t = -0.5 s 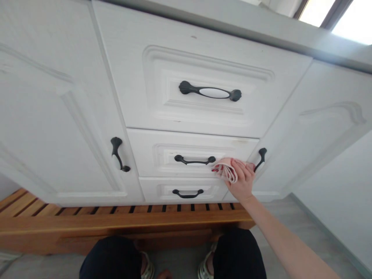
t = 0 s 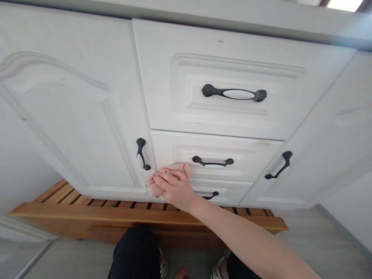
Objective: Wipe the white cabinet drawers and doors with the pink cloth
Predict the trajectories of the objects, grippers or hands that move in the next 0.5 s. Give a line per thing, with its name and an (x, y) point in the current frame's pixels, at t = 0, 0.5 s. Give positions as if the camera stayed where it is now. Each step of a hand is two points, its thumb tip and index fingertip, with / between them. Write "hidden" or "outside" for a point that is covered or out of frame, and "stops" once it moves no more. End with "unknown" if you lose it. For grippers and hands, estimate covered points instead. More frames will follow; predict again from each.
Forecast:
pink cloth: (169, 177) (195, 186)
right hand: (166, 192)/(158, 184) (195, 189)/(188, 182)

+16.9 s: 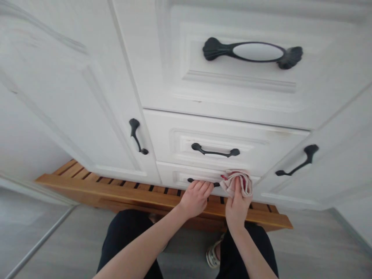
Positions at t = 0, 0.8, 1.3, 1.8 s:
pink cloth: (236, 183) (156, 169) (190, 184) (237, 193)
left hand: (208, 198)/(214, 186) (179, 267)/(183, 258) (179, 268)/(183, 259) (176, 271)/(181, 263)
right hand: (233, 192)/(239, 177) (154, 177)/(142, 166) (196, 187)/(182, 181) (246, 197)/(230, 191)

